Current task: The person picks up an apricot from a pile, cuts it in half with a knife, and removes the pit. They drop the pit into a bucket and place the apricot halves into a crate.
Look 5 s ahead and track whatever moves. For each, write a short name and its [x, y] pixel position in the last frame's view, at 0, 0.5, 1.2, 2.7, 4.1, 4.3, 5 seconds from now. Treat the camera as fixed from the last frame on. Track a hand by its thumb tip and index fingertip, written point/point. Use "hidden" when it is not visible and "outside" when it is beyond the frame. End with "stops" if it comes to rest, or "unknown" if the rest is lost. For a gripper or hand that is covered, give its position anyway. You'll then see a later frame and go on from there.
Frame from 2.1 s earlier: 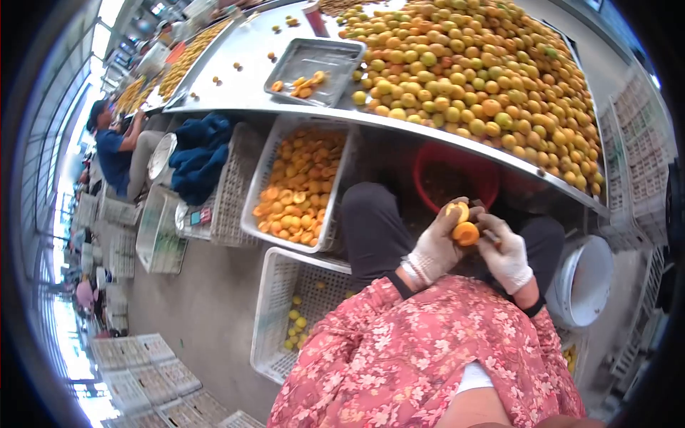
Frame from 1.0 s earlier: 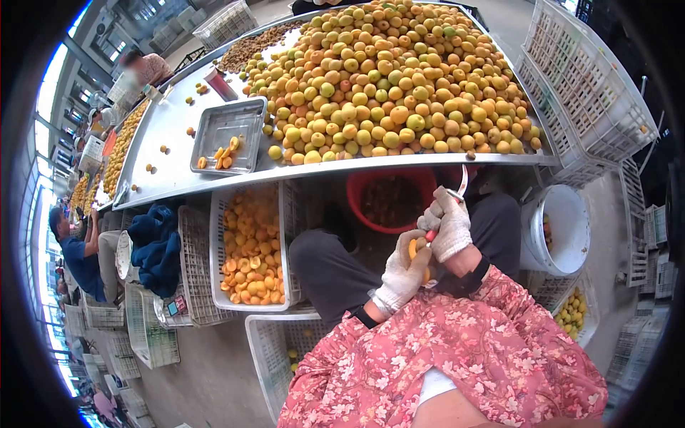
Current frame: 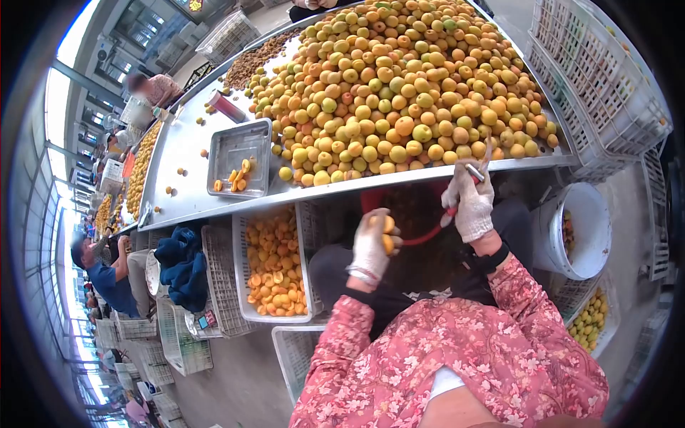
small curved knife: [474, 174] [457, 244] [487, 211] [446, 275] [431, 269] stops
orange apricot: [405, 126] [405, 126] [402, 124] [430, 268] [408, 262] [412, 264] [415, 260]
left hand: [377, 212]/[383, 211] [338, 172]/[327, 164] [407, 139]/[403, 113] [428, 273]/[431, 252] [375, 258]/[419, 251] [375, 258]/[421, 253] [397, 257]/[422, 239]
right hand: [459, 168]/[458, 166] [448, 253]/[450, 256] [483, 218]/[479, 223] [437, 283]/[447, 274] [431, 287]/[439, 281] [425, 286]/[430, 271] [421, 280]/[427, 267]

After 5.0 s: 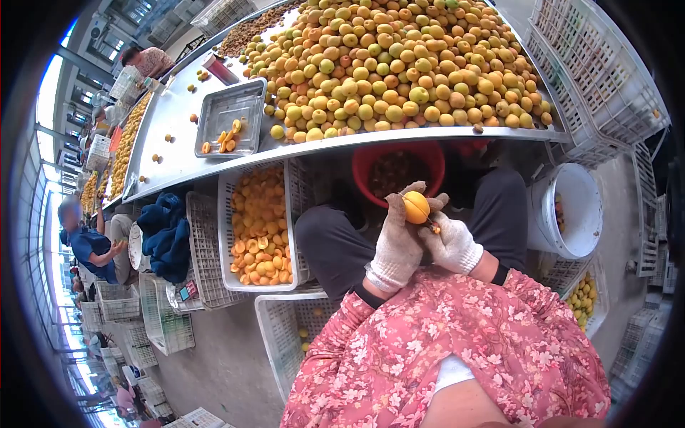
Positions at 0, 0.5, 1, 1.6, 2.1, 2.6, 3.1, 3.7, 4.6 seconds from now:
small curved knife: [432, 226] [435, 216] [432, 212] [425, 205] [420, 209] [415, 212] [415, 228] [415, 229] [418, 198]
orange apricot: [415, 207] [415, 197] [417, 198] [414, 194] [412, 193] [397, 208] [397, 215] [404, 216] hidden
left hand: [398, 198]/[422, 185] [405, 197]/[421, 184] [410, 198]/[418, 181] [398, 188]/[427, 187] [396, 192]/[424, 186] [394, 197]/[402, 188] [399, 214]/[405, 200] [403, 213]/[405, 201] [397, 212]/[414, 196]
right hand: [419, 232]/[424, 220] [424, 226]/[428, 219] [424, 224]/[423, 215] [420, 221]/[419, 213] [422, 217]/[424, 208] [406, 227]/[408, 216] [404, 238]/[399, 242] [406, 240]/[403, 235] [407, 204]/[424, 201]

